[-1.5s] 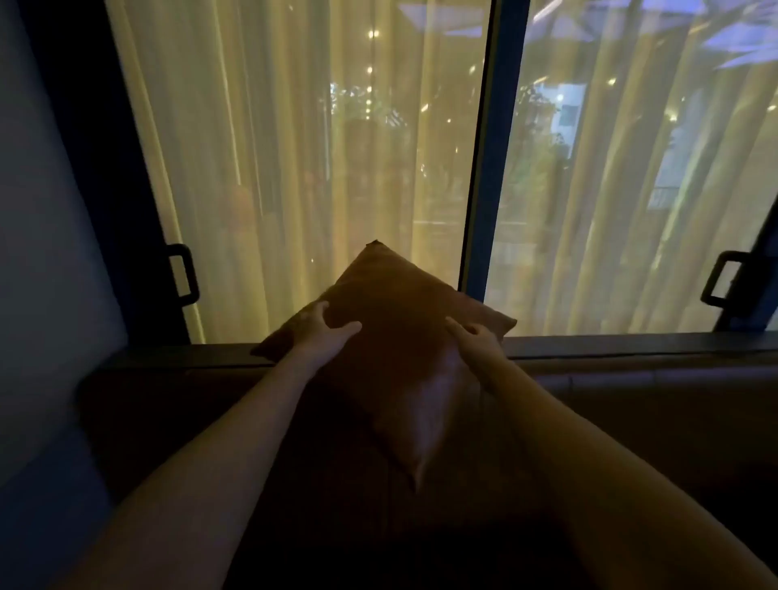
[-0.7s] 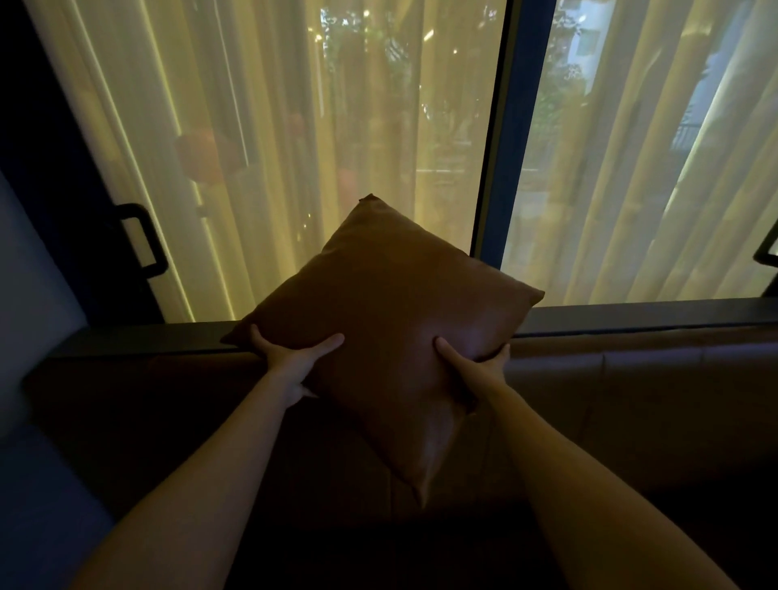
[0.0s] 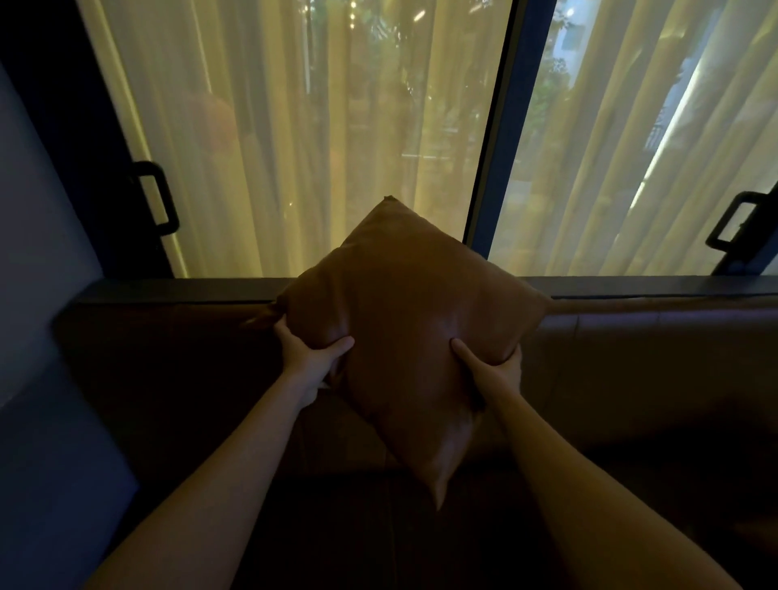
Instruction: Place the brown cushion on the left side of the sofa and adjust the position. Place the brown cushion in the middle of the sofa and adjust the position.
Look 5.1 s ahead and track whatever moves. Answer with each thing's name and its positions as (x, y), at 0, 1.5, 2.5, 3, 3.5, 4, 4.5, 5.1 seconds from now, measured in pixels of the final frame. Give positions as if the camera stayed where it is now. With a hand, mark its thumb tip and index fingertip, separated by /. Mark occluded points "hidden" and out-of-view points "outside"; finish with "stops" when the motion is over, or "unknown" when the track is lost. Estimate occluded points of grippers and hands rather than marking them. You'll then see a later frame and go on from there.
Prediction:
reddish-brown leather cushion: (401, 326) outside outside stops
dark olive-brown leather cushion: hidden outside outside outside outside (592, 581) (546, 563) (483, 517)
left hand: (353, 342)/(290, 312) outside (488, 589)/(443, 567) outside/(580, 587) outside (617, 562)/(547, 546) (571, 529)/(516, 518) outside/(717, 499)
right hand: (453, 339)/(512, 335) outside outside/(580, 580) outside outside (697, 568)/(703, 545) (645, 533)/(657, 520) outside

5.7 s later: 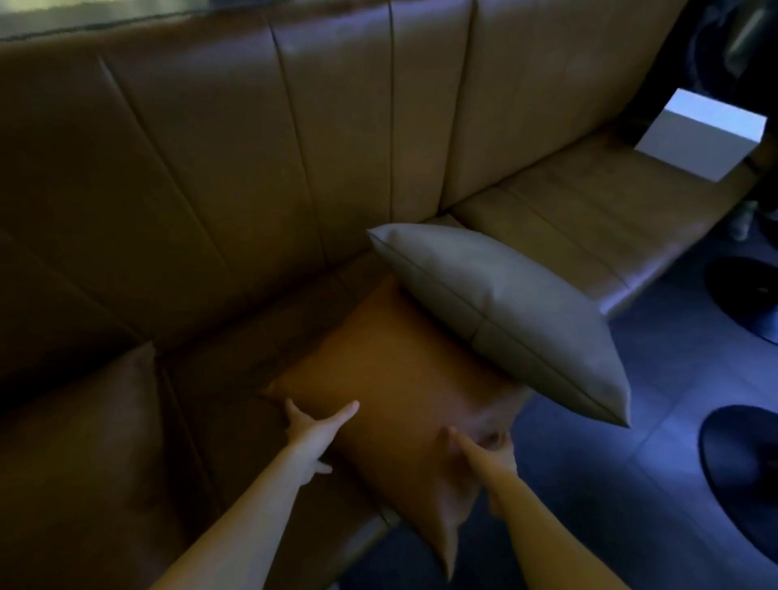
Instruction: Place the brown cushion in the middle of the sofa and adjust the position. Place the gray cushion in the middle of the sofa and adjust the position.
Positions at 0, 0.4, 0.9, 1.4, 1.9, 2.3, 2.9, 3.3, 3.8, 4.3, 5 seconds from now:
tan-brown leather cushion: (401, 401) (396, 397) (329, 381) (289, 367) (291, 357) stops
gray leather cushion: (511, 310) (511, 310) (511, 310) (511, 310) (511, 310) (511, 310) (500, 300) (493, 254) (464, 263) (462, 257) (467, 255)
left hand: (360, 407)/(288, 395) (364, 407)/(289, 391) (290, 383)/(217, 360) (235, 367)/(167, 354) (281, 323)/(239, 310) (434, 308)/(379, 322) (477, 312)/(405, 317) (466, 262)/(406, 262) (427, 264)/(380, 276) (420, 236)/(371, 255) (436, 234)/(395, 253)
right hand: (444, 431)/(489, 432) (435, 428)/(481, 436) (355, 419)/(400, 411) (305, 407)/(354, 405) (374, 319)/(407, 319) (478, 295)/(504, 295) (541, 286)/(556, 298) (535, 244)/(539, 254) (499, 249)/(510, 241) (501, 213)/(517, 213) (485, 213)/(490, 214)

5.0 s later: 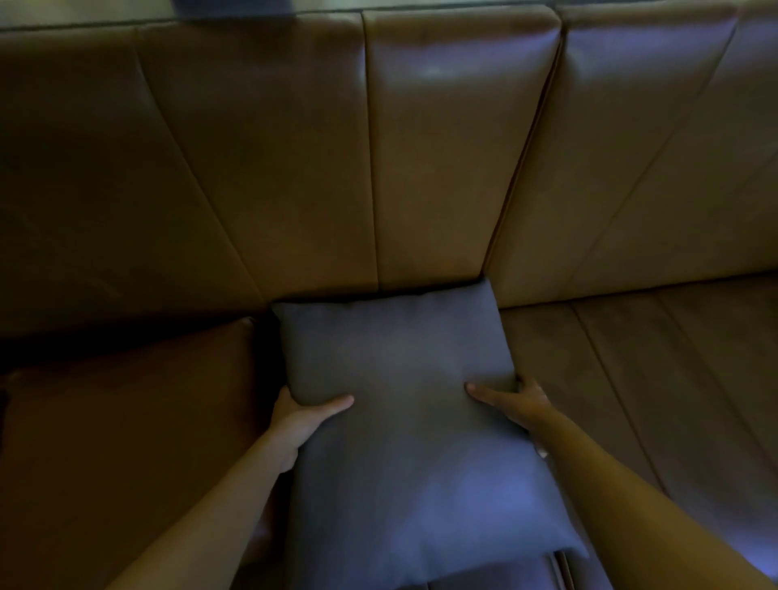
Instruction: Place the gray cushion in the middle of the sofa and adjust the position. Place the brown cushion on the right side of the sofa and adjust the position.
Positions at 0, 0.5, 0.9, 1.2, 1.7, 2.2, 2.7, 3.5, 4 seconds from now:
tan-brown leather cushion: (128, 456) (128, 456) (128, 456) (128, 456) (128, 456) (128, 456) (128, 456) (135, 483) (122, 368)
gray leather cushion: (413, 432) (407, 335) (416, 313) (418, 296) (424, 293) stops
left hand: (359, 398)/(322, 382) (347, 348)/(277, 300) (354, 347)/(278, 292) (353, 335)/(286, 285) (350, 319)/(282, 280) (222, 326)/(205, 316) (21, 437)/(18, 423) (5, 497)/(40, 448) outside
right hand: (463, 387)/(500, 372) (489, 338)/(530, 302) (503, 339)/(547, 292) (489, 323)/(536, 283) (489, 317)/(531, 292) (344, 326)/(357, 348) (150, 416)/(191, 410) (166, 440)/(246, 429) (143, 368)/(228, 352)

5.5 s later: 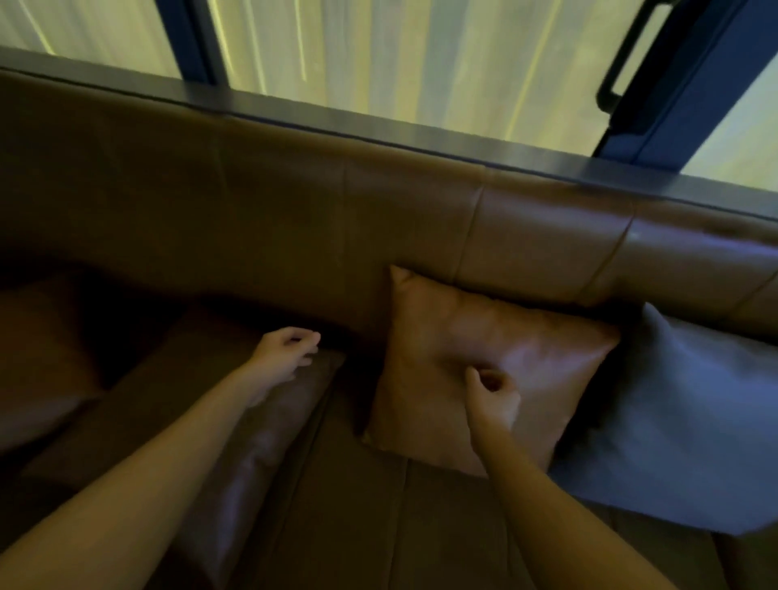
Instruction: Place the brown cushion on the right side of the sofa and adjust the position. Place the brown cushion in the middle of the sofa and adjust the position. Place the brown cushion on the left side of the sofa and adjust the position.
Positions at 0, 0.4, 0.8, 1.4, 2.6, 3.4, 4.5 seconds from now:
reddish-brown leather cushion: (36, 359) (36, 359) (36, 359) (36, 359) (36, 359) (36, 359) outside
dark olive-brown leather cushion: (194, 432) (194, 432) (194, 432) (230, 431) (326, 342) (407, 357) (407, 357)
left hand: (317, 333)/(319, 335) (165, 361)/(167, 359) (144, 372)/(133, 363) (159, 369)/(151, 363) (213, 314)/(187, 293) outside outside
right hand: (473, 373)/(476, 375) (290, 396)/(306, 403) (230, 394)/(296, 407) (227, 393)/(302, 401) (309, 347)/(366, 346) (13, 308)/(47, 321) outside/(93, 330)

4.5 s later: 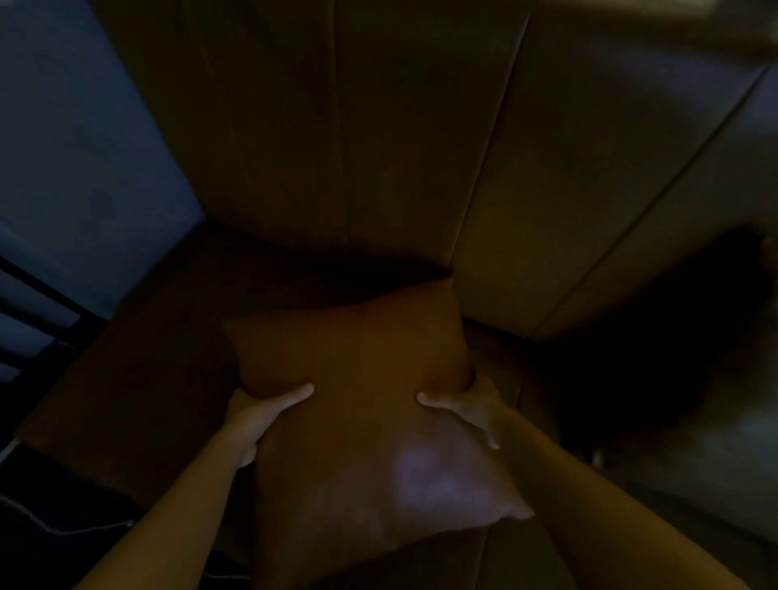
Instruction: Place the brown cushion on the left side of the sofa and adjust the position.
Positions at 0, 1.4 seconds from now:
reddish-brown leather cushion: (365, 426) (512, 313)
left hand: (317, 389)/(272, 374) (469, 303)/(411, 247)
right hand: (413, 394)/(462, 364) (585, 361)/(650, 349)

